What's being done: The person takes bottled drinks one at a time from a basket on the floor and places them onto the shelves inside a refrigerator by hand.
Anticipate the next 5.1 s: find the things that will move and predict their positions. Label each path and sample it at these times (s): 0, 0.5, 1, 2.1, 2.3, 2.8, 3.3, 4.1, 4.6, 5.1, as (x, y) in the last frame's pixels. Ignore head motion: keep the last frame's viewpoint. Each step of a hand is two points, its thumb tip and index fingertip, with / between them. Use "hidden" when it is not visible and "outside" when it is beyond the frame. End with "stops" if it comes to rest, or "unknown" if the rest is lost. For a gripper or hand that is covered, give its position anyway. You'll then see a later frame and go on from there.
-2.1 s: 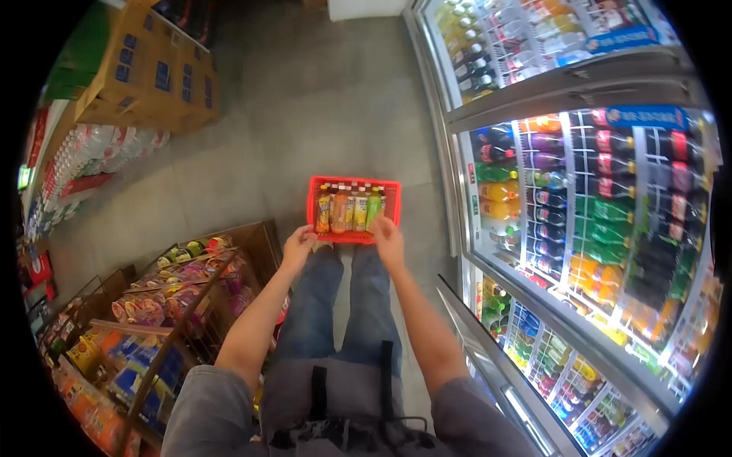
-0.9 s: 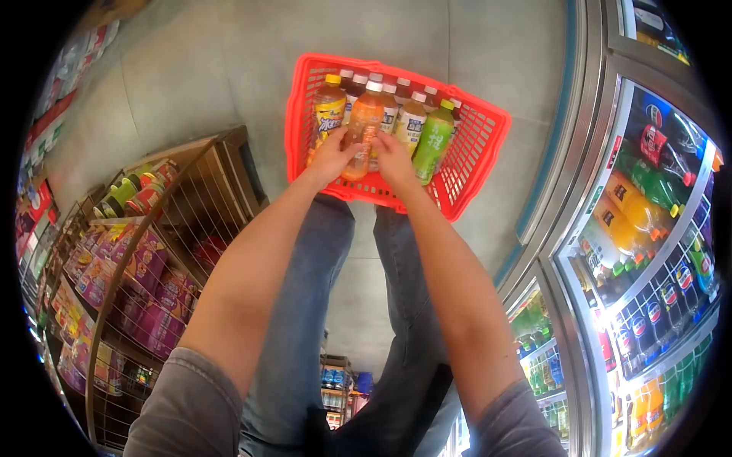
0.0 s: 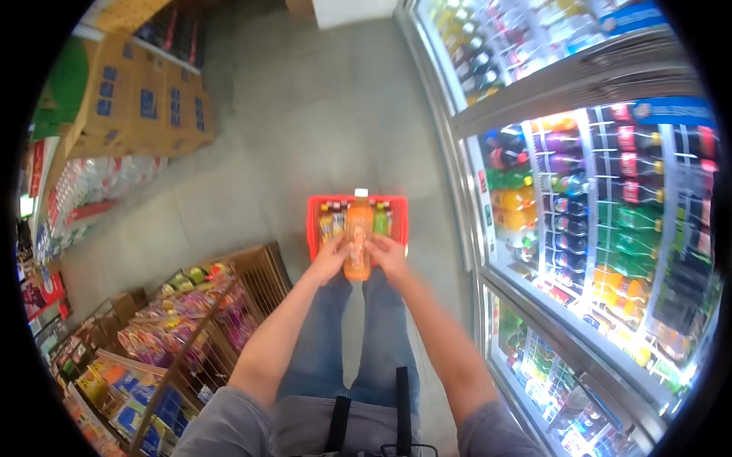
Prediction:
orange drink bottle with white cap: (358, 238) (382, 308) (561, 412) outside outside hidden hidden hidden hidden hidden
glass refrigerator door: (560, 394) (560, 394) (560, 394) (619, 434) (622, 438) (615, 442) (577, 453) outside outside outside
left hand: (353, 244)/(349, 233) (366, 320)/(376, 284) (541, 434)/(565, 402) outside/(630, 446) unknown
right hand: (363, 244)/(363, 235) (388, 331)/(400, 301) (551, 425)/(564, 396) (614, 441)/(618, 431) (623, 441)/(623, 430) (623, 448)/(620, 434) outside unknown

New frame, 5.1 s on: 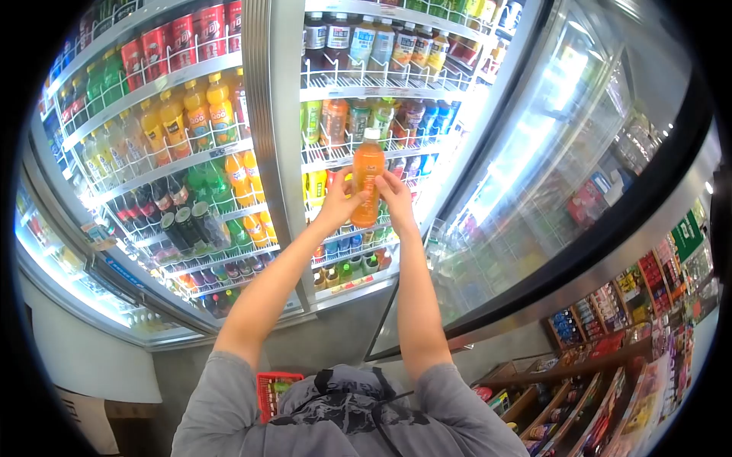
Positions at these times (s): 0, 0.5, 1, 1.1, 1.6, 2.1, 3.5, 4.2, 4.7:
orange drink bottle with white cap: (367, 181) (448, 204) (390, 163) (376, 149) (345, 112) (345, 115) (348, 116) (342, 124) (341, 124)
left hand: (370, 193)/(357, 167) (448, 213)/(441, 190) (391, 174)/(380, 154) (378, 161)/(365, 142) (344, 123)/(336, 106) (341, 125)/(333, 113) (346, 125)/(337, 113) (339, 130)/(333, 121) (339, 135)/(331, 127)
right hand: (376, 179)/(376, 169) (459, 205)/(459, 193) (398, 168)/(397, 153) (383, 155)/(383, 139) (352, 121)/(355, 102) (351, 122)/(353, 105) (354, 124)/(357, 111) (349, 129)/(352, 115) (346, 132)/(350, 126)

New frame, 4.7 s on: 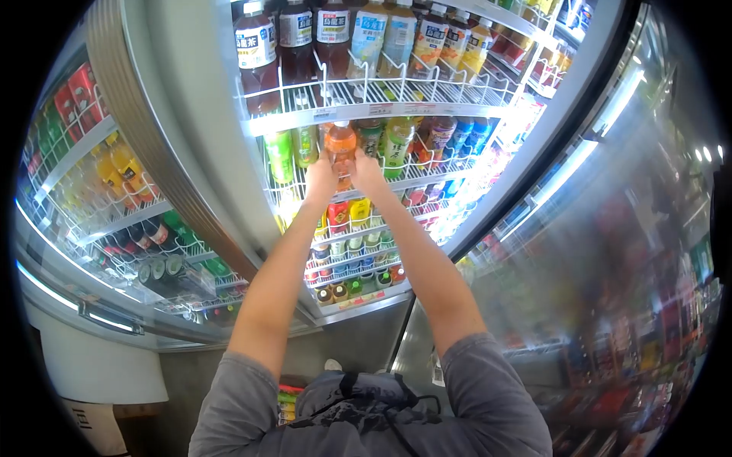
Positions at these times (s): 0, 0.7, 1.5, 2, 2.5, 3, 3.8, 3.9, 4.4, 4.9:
iced tea bottle with yellow cap and label: hidden hidden hidden (291, 431) (291, 431) (291, 431) (287, 430) (289, 429) (296, 430) (274, 431)
left hand: (337, 165)/(327, 153) (330, 235)/(323, 212) (195, 390)/(187, 376) (175, 442)/(169, 434) outside/(202, 453) (252, 452)/(252, 450) (285, 436)/(283, 437) (287, 434)/(287, 436) (287, 434)/(289, 433) (266, 440)/(264, 440)
right hand: (347, 162)/(353, 152) (356, 221)/(351, 207) (223, 372)/(214, 358) (181, 419)/(175, 408) (204, 432)/(201, 427) (244, 433)/(245, 430) (283, 432)/(283, 429) (287, 432)/(287, 429) (288, 431)/(289, 429) (268, 435)/(268, 431)

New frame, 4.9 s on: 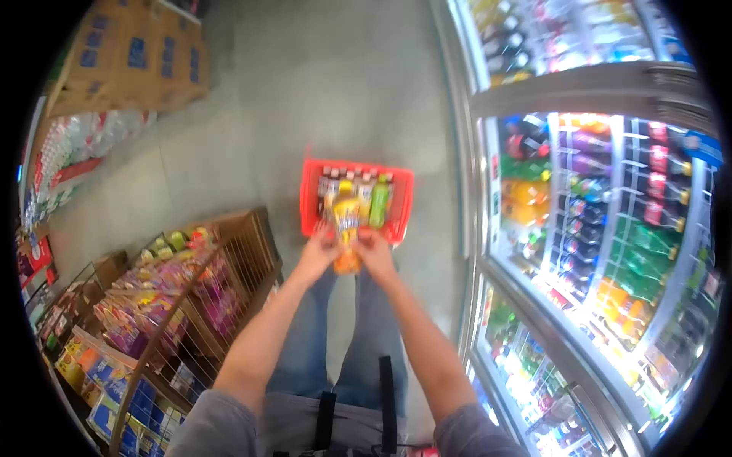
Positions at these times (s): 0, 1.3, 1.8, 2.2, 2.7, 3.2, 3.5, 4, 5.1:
iced tea bottle with yellow cap and label: (345, 226) (608, 440) outside outside outside hidden hidden hidden outside
glass refrigerator door: (538, 377) (538, 377) outside hidden hidden hidden hidden hidden hidden
left hand: (344, 248)/(334, 225) outside/(606, 452) outside outside unknown
right hand: (353, 243)/(358, 238) outside/(606, 456) outside/(607, 448) outside/(606, 449) outside unknown

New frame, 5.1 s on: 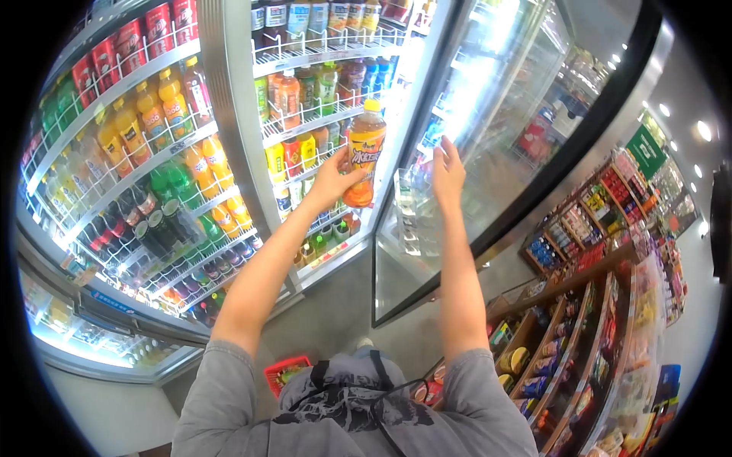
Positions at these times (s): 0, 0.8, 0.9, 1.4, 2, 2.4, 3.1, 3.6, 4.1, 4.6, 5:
iced tea bottle with yellow cap and label: (364, 154) (384, 128) (384, 125) (363, 102) (359, 81) (350, 78) (346, 79) stops
glass refrigerator door: (498, 149) (519, 160) stops
left hand: (364, 173)/(359, 150) (394, 138)/(383, 125) (394, 135)/(382, 121) (369, 105)/(361, 98) (366, 82)/(355, 70) (358, 77)/(347, 63) (350, 82)/(338, 69) (347, 91)/(339, 79) (351, 112)/(345, 106) (331, 142)/(321, 136) (264, 206)/(249, 197)
right hand: (439, 148)/(446, 137) (434, 151)/(428, 145) (417, 136)/(414, 128) (373, 103)/(375, 96) (365, 85)/(370, 74) (358, 78)/(360, 65) (354, 80)/(359, 70) (354, 91)/(359, 83) (376, 110)/(375, 106) (353, 134)/(346, 127) (297, 180)/(287, 168)

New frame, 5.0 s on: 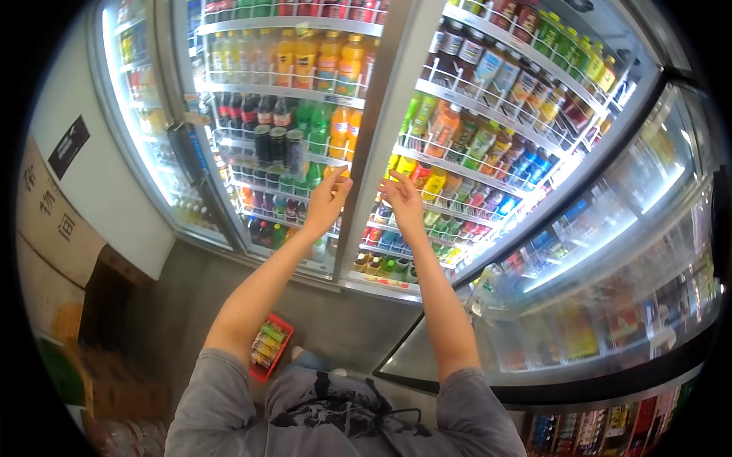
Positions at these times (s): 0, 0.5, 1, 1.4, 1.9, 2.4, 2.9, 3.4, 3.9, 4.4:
green tea bottle with green cap: (272, 331) (272, 331) (272, 331) (272, 331) (272, 331) (272, 331) (270, 331) (276, 333) (264, 329) (241, 304)
left hand: (349, 183)/(346, 169) (230, 191)/(226, 177) (164, 247)/(161, 240) (183, 315)/(178, 314) (236, 341)/(233, 343) (259, 340)/(259, 342) (268, 335)/(266, 337) (272, 334)/(272, 334) (255, 327)/(256, 331) (232, 303)/(232, 303)
right hand: (389, 186)/(390, 173) (258, 185)/(261, 171) (184, 233)/(185, 225) (209, 284)/(208, 283) (244, 311)/(246, 312) (259, 324)/(261, 324) (266, 329)/(266, 324) (272, 332)/(273, 329) (258, 327)/(261, 326) (231, 303)/(236, 298)

